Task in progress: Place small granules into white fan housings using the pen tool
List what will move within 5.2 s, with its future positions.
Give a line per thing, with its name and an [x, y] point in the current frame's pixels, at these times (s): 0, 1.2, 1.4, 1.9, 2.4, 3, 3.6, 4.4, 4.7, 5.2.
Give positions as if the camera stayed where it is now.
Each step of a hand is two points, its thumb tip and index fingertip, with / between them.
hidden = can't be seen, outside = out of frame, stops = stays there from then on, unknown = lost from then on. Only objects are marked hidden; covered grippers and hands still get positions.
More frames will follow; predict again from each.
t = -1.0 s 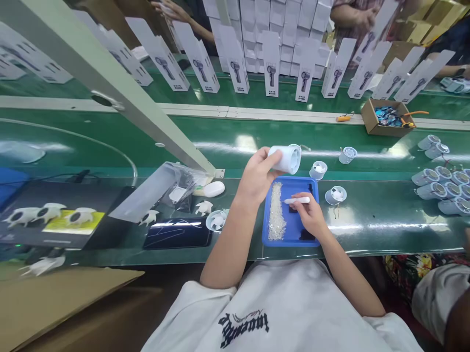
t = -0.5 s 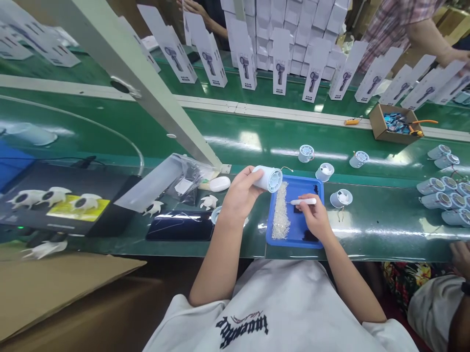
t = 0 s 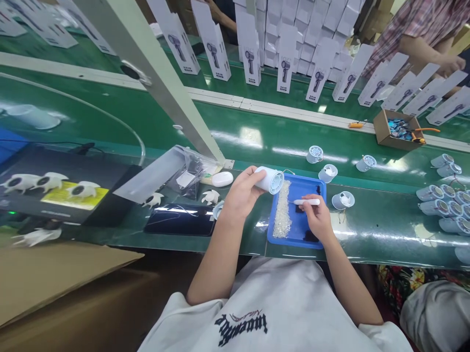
white pen tool: [306, 202] [306, 203] [309, 209] [321, 208] [309, 203] [319, 209] [300, 220] [313, 195] [315, 206] [307, 210]
white cylindrical fan housing: [269, 180] [257, 184] [256, 185] [266, 188] [275, 186] [287, 192] [304, 200] [307, 154] [311, 152] [311, 152]
left hand: [269, 171]/[256, 178] [266, 174]/[254, 182] [264, 174]/[253, 182] [266, 174]/[255, 182] [268, 177]/[264, 182] [288, 186]/[284, 187] [285, 175]/[277, 199] [305, 160]/[302, 142] [298, 149]/[295, 135] [235, 215]/[223, 214]
right hand: [304, 201]/[303, 200] [302, 203]/[302, 203] [300, 210]/[305, 213] [316, 205]/[317, 208] [306, 204]/[307, 204] [319, 214]/[321, 207] [301, 225]/[292, 229] [311, 197]/[311, 195] [313, 204]/[312, 205] [301, 209]/[303, 210]

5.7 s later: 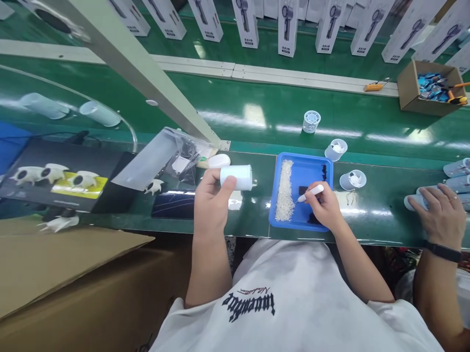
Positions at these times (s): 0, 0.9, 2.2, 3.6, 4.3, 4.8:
white pen tool: [311, 193] [329, 190] [313, 202] [292, 226] [337, 211] [332, 218]
white cylindrical fan housing: [236, 178] [242, 175] [264, 180] hidden [315, 121] [317, 121]
left hand: [236, 173]/[229, 181] [230, 168]/[234, 168] [273, 174]/[262, 185] unknown
right hand: [305, 193]/[308, 192] [324, 187]/[327, 191] [311, 208]/[315, 202] [291, 241]/[276, 233] [336, 215]/[331, 210] [328, 219]/[330, 217]

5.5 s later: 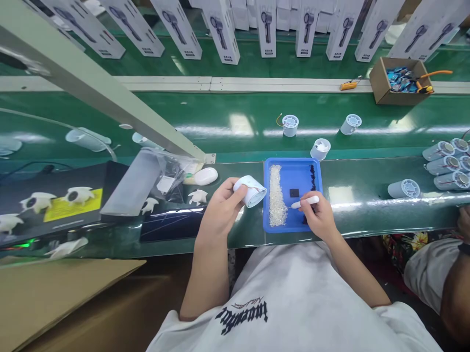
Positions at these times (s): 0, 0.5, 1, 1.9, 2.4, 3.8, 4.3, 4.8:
white pen tool: [305, 202] [304, 203] [322, 191] [305, 192] [301, 203] [294, 211] [316, 194] [313, 202]
white cylindrical fan housing: [250, 191] [249, 193] [240, 195] [245, 192] [251, 193] [277, 196] [276, 131] [272, 132]
white cylindrical fan housing: [143, 140] [143, 140] [143, 140] [143, 140] [143, 140] [143, 140] [143, 140] [199, 134]
left hand: [251, 183]/[247, 186] [245, 183]/[246, 189] [240, 186]/[240, 192] [248, 180]/[248, 188] [258, 180]/[255, 193] [285, 186]/[274, 178] [282, 142]/[280, 128] [236, 116]/[225, 112]
right hand: [302, 200]/[302, 203] [297, 202]/[300, 206] [317, 186]/[319, 192] [301, 193]/[302, 189] [301, 209]/[303, 202] [292, 219]/[277, 218] [312, 202]/[314, 194] [310, 201]/[309, 201]

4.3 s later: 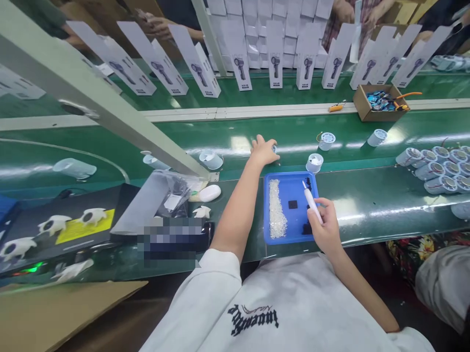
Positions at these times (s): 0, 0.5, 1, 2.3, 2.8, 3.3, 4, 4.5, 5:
white pen tool: [312, 202] [311, 210] [305, 210] [319, 190] [319, 187] [317, 185] [313, 186] [329, 172] [335, 167]
white cylindrical fan housing: [272, 149] [316, 138] stops
white cylindrical fan housing: [210, 159] [207, 156] [223, 159] [213, 123] [210, 123] [217, 124] [222, 114] [281, 117] [296, 121]
left hand: [279, 158]/[276, 146] [237, 138]/[228, 136] [235, 150]/[221, 145] [258, 107]/[254, 101] [264, 108]/[260, 103] [271, 109]/[265, 105] [267, 97]/[256, 107] [299, 115]/[295, 122] [312, 124]/[305, 129]
right hand: [309, 210]/[311, 203] [307, 210]/[307, 210] [299, 211]/[302, 211] [314, 189]/[316, 188] [315, 186]/[317, 186] [312, 184]/[316, 186] [308, 186]/[310, 187] [324, 178]/[328, 172] [331, 170]/[338, 165]

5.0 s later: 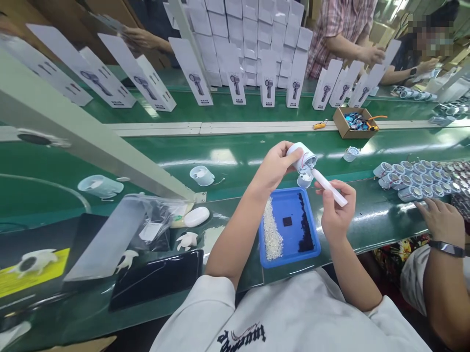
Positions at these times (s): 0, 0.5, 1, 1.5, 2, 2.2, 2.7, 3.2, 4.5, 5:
white pen tool: [329, 188] [335, 190] [308, 205] [303, 205] [295, 210] [320, 201] [332, 186] [330, 184] hidden [302, 208]
white cylindrical fan housing: [302, 157] [306, 160] [291, 158] [285, 151] [281, 143] [288, 147] [301, 158] [304, 158] [283, 161] [236, 159]
left hand: [305, 148]/[299, 152] [306, 149]/[300, 153] [296, 139]/[290, 147] [278, 126]/[279, 133] [274, 129]/[282, 125] [285, 137]/[289, 129] [304, 145]/[300, 143] [301, 136]/[302, 146] [323, 152]/[305, 163] [248, 168]/[238, 153]
right hand: [327, 191]/[331, 185] [334, 193]/[338, 189] [308, 201]/[306, 203] [298, 205]/[298, 206] [291, 211]/[291, 211] [319, 204]/[317, 199] [330, 190]/[334, 184] [328, 189]/[332, 183] [309, 195]/[306, 212] [301, 210]/[303, 207]

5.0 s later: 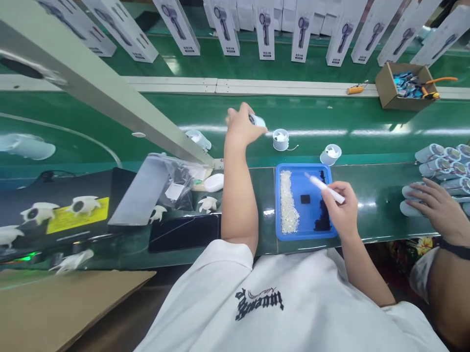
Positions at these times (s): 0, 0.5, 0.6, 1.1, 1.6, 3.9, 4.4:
white pen tool: [325, 189] [316, 204] [316, 205] [330, 201] [327, 202] [318, 206] [335, 200]
white cylindrical fan housing: [257, 123] [269, 134] [271, 136] [284, 149] stops
white cylindrical fan housing: [281, 140] [290, 138] [292, 139] [302, 113] [290, 104] hidden hidden
left hand: [268, 137]/[258, 117] [287, 151]/[289, 133] [290, 149]/[293, 139] [304, 122]/[300, 119] [296, 102]/[282, 102] unknown
right hand: [324, 190]/[326, 187] [315, 201]/[312, 202] [314, 201]/[312, 202] [326, 201]/[325, 199] [326, 199]/[324, 197] [314, 203]/[315, 203] [331, 196]/[333, 198]

